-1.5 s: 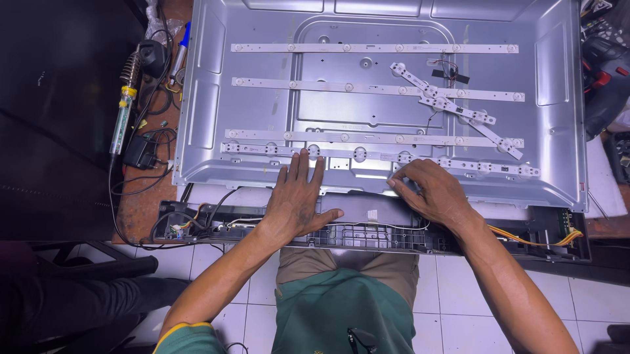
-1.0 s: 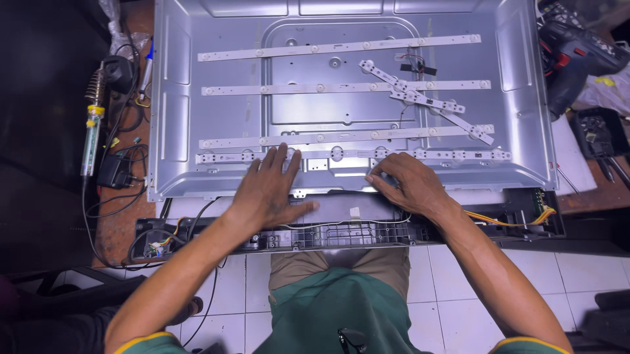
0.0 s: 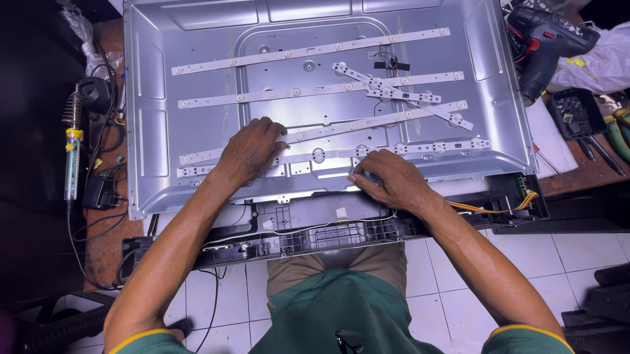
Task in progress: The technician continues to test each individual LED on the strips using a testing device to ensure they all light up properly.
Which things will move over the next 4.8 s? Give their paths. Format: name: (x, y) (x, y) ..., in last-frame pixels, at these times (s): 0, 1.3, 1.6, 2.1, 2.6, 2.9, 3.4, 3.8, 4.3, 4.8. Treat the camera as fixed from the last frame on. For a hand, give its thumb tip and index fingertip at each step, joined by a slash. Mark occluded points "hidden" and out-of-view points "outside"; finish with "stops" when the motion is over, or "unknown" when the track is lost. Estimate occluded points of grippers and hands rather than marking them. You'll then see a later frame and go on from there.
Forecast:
wide perforated LED strip: (404, 96) (404, 96) (404, 96) (404, 96) (404, 96) (404, 96) (404, 96) (409, 103) (412, 74) (412, 78)
short perforated LED strip: (405, 94) (405, 94) (405, 94) (405, 94) (426, 107) (434, 101) (400, 76) stops
right hand: (352, 176)/(357, 177) (352, 176)/(356, 177) (351, 176)/(357, 177) (378, 152)/(375, 144) (435, 117)/(430, 92) (430, 104)/(429, 93) (402, 96)/(412, 76) (401, 104)/(407, 96) (410, 79)/(415, 72) (380, 137)/(379, 125)

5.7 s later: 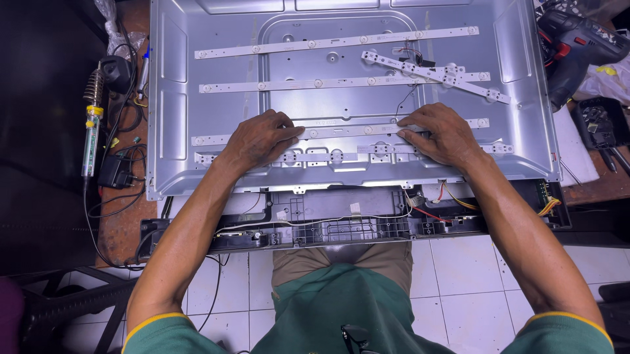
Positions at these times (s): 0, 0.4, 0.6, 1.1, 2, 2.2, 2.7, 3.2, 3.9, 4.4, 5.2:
long white LED strip: (341, 132) (342, 133) (343, 132) (342, 133) (344, 136) (342, 134) (342, 131) (342, 131) (337, 132) (344, 131) (353, 137)
left hand: (295, 139)/(301, 133) (296, 142)/(304, 137) (295, 142)/(304, 137) (295, 143)/(305, 138) (304, 146)/(307, 133) (301, 142)/(307, 133) (302, 140)/(307, 130) (303, 139)/(308, 131) (296, 141)/(300, 135) (298, 136)/(305, 127) (308, 140)/(314, 135)

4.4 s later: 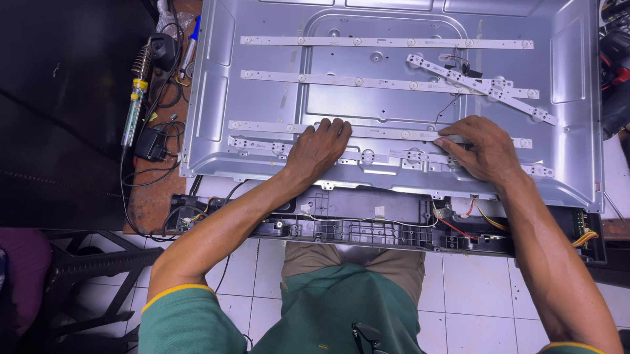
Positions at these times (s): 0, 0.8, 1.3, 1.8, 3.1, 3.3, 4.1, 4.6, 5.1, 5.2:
left hand: (332, 132)/(340, 124) (341, 137)/(348, 133) (339, 135)/(346, 131) (338, 136)/(347, 130) (339, 145)/(349, 135) (341, 146)/(346, 137) (139, 102)/(120, 101) (133, 103)/(136, 99) stops
right hand: (439, 142)/(441, 134) (443, 148)/(448, 136) (443, 148)/(446, 137) (441, 148)/(446, 137) (450, 149)/(452, 138) (450, 154)/(452, 143) stops

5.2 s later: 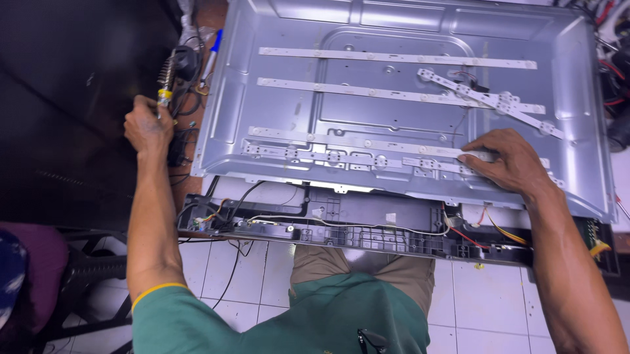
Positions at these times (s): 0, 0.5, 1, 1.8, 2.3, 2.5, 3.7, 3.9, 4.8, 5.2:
left hand: (161, 108)/(156, 107) (163, 105)/(150, 104) (162, 101)/(145, 92) (392, 155)/(396, 137) (392, 149)/(393, 146) stops
right hand: (462, 162)/(465, 152) (463, 159)/(463, 151) (480, 149)/(475, 143) (561, 163)/(563, 150) (555, 158)/(557, 150) (562, 148)/(567, 140) (550, 163)/(552, 154) (550, 163)/(551, 155) (549, 160)/(547, 152) (546, 164)/(539, 155)

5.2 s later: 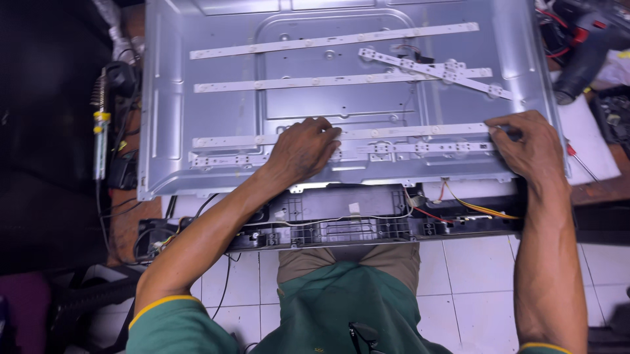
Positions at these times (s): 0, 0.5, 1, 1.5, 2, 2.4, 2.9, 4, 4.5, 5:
long white LED strip: (349, 135) (346, 136) (349, 137) (348, 138) (345, 138) (342, 140) (340, 141) (334, 141) stops
left hand: (336, 143)/(335, 135) (302, 175)/(265, 133) (304, 180)/(264, 138) (305, 180)/(264, 138) (304, 182)/(275, 138) (304, 182)/(275, 138) (302, 183)/(273, 142) stops
right hand: (495, 131)/(488, 123) (497, 133)/(487, 124) (497, 131)/(492, 122) (497, 132)/(492, 122) (500, 135)/(484, 124) (476, 126)/(473, 112) (268, 126)/(260, 107) (243, 97)/(244, 87) (255, 96)/(252, 85) (260, 93)/(257, 87)

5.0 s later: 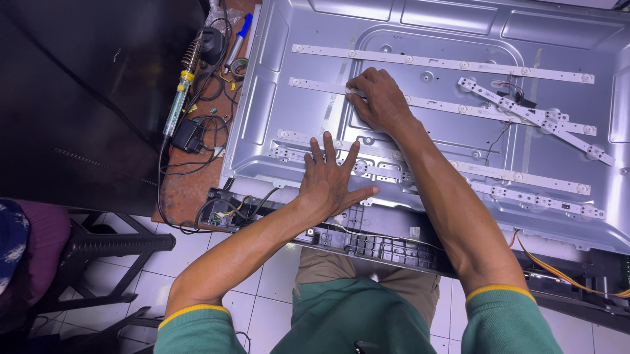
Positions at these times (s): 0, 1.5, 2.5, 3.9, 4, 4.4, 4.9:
long white LED strip: (436, 63) (443, 57) (441, 55) (455, 54) stops
right hand: (351, 94)/(350, 87) (380, 46)/(381, 41) (328, 41)/(322, 31) (606, 81)/(616, 65) (609, 95)/(617, 80) (585, 91)/(593, 78) (584, 79)/(588, 73)

